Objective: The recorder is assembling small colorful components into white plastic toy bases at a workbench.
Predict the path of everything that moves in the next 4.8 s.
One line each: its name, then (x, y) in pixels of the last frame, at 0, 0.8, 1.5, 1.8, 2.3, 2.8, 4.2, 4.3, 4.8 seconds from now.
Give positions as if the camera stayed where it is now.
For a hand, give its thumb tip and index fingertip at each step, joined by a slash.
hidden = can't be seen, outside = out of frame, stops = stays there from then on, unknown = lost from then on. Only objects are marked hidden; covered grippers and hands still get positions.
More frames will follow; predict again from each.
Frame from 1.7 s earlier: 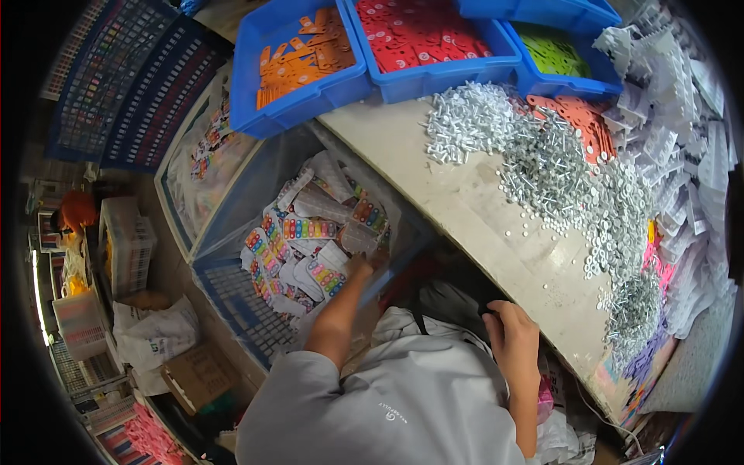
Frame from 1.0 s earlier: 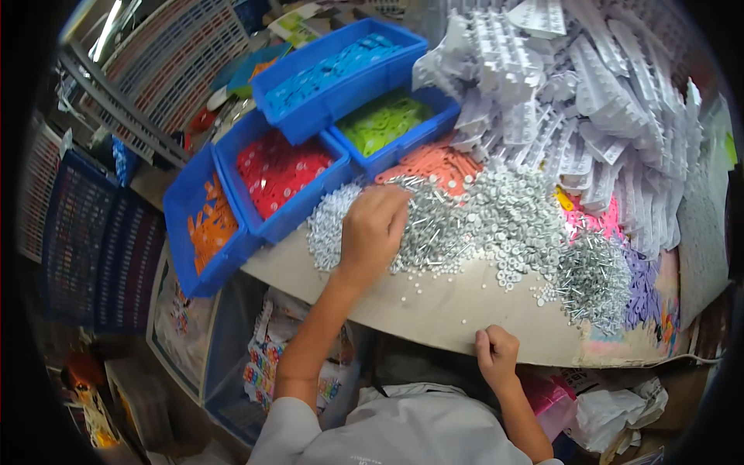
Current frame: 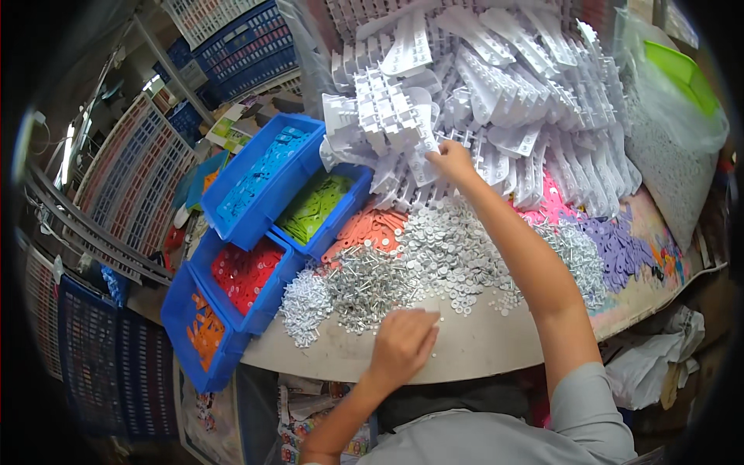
white plastic xylophone base: (423, 145) (533, 121) (455, 331) stops
left hand: (430, 328)/(433, 316) (435, 341)/(429, 321) (453, 325)/(433, 292) (437, 316)/(426, 292) (416, 298)/(411, 294) (409, 304)/(408, 303) (451, 293)/(450, 291) (453, 298)/(452, 294) (393, 315)/(391, 313)
right hand: (428, 154)/(437, 152) (531, 186)/(544, 198) (517, 323)/(516, 317) (530, 301)/(528, 294) (525, 300)/(521, 295) (463, 285)/(464, 279) (486, 319)/(482, 314) (479, 319)/(475, 313) (470, 313)/(468, 303)

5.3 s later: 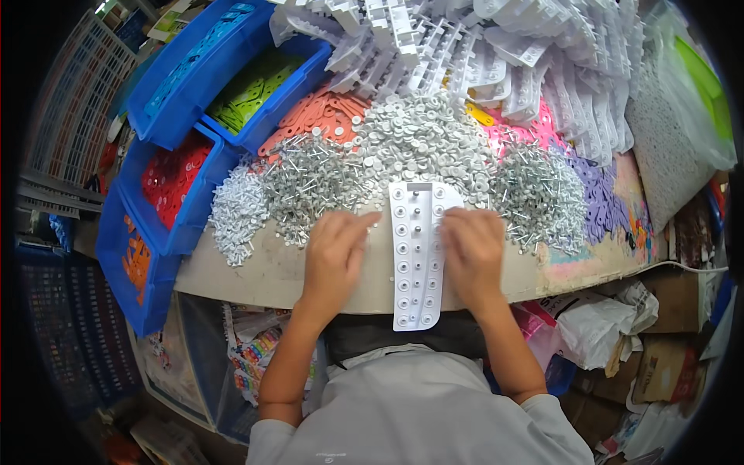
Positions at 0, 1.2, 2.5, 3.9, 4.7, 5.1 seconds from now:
left hand: (360, 230)/(366, 216) (337, 219)/(345, 202) (420, 281)/(420, 273) (390, 288)/(395, 271) (419, 326)/(418, 319) (410, 311)/(408, 299)
right hand: (448, 231)/(450, 223) (438, 262)/(438, 248) (504, 220)/(505, 210) (431, 304)/(428, 299) (442, 294)/(437, 287) (486, 238)/(490, 233)

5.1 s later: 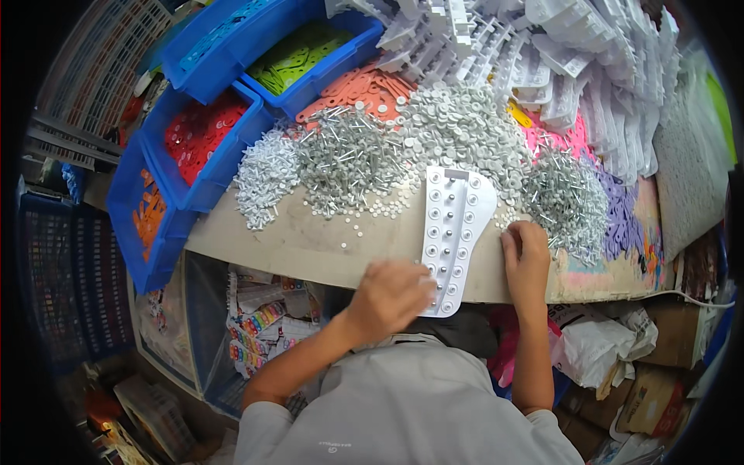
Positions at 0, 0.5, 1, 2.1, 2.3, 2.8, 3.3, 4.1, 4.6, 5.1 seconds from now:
left hand: (428, 298)/(429, 285) (423, 166)/(424, 160) (419, 165)/(421, 158) (425, 157)/(426, 154) (429, 166)/(433, 161) (421, 158)/(420, 154) (435, 195)/(434, 190) (438, 197)/(434, 194) (426, 162)/(424, 157) (421, 163)/(418, 154)
right hand: (510, 235)/(514, 231) (509, 234)/(513, 229) (485, 189)/(485, 184) (483, 186)/(487, 182) (513, 192)/(515, 188) (516, 200)/(518, 192) (516, 200)/(518, 197) (481, 201)/(482, 194) (482, 205)/(485, 202) (517, 212)/(519, 209)

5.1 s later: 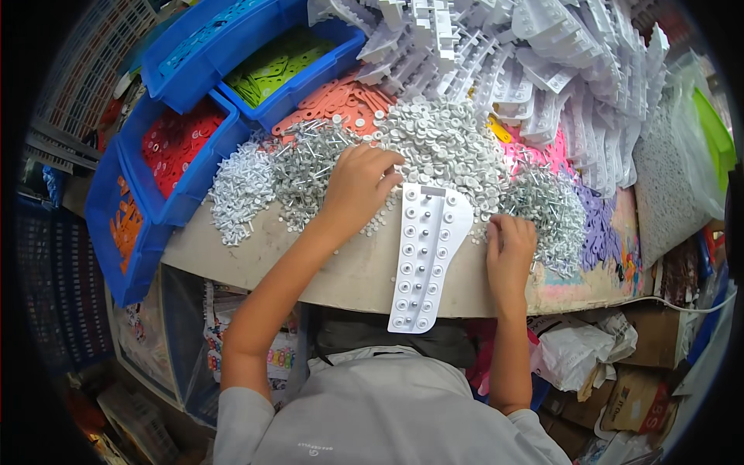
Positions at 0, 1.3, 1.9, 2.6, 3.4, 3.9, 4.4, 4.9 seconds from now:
left hand: (398, 179)/(395, 170) (403, 199)/(402, 194) (402, 181)/(402, 180) (413, 254)/(413, 246) (404, 193)/(398, 189) (397, 193)/(397, 183) (411, 272)/(410, 267) (410, 274)/(409, 265)
right hand: (494, 227)/(496, 224) (452, 239)/(455, 233) (497, 216)/(500, 209) (482, 230)/(482, 228) (450, 256)/(453, 251) (492, 225)/(496, 221) (475, 248)/(478, 244) (446, 272)/(450, 268)

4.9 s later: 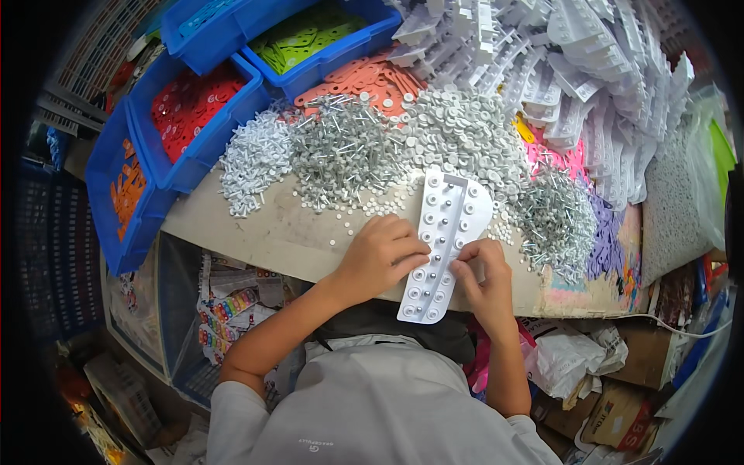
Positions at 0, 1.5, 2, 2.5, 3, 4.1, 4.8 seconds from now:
left hand: (423, 262)/(423, 253) (419, 163)/(419, 156) (413, 180)/(410, 170) (420, 283)/(419, 276) (418, 274)/(414, 267) (418, 294)/(419, 285) (413, 299)/(413, 291)
right hand: (458, 264)/(463, 260) (505, 219)/(509, 212) (502, 230)/(506, 224) (452, 285)/(454, 279) (447, 283)/(451, 278) (501, 229)/(505, 226) (443, 302)/(447, 296)

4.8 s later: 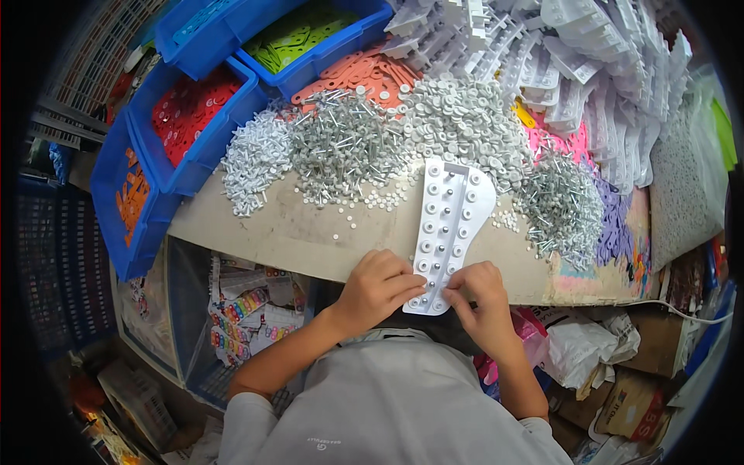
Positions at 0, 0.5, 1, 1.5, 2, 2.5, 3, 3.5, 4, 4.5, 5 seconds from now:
red xylophone key: hidden hidden hidden hidden hidden hidden hidden hidden hidden (185, 107) (410, 175)
left hand: (420, 290)/(419, 282) (406, 164)/(408, 156) (413, 148)/(412, 142) (412, 272)/(416, 264) (414, 304)/(413, 299) (418, 306)/(415, 301) (422, 307)/(419, 298) (415, 299)/(414, 285) (167, 244)/(160, 236) (161, 173)/(161, 158) (127, 166)/(136, 172)
right hand: (450, 292)/(453, 286) (448, 293)/(451, 286) (457, 290)/(458, 286) (509, 199)/(509, 190) (503, 200)/(505, 197) (461, 303)/(461, 299) (447, 305)/(447, 302) (418, 261)/(410, 261) (213, 130)/(220, 116) (194, 117)/(204, 110) (418, 175)/(425, 183)

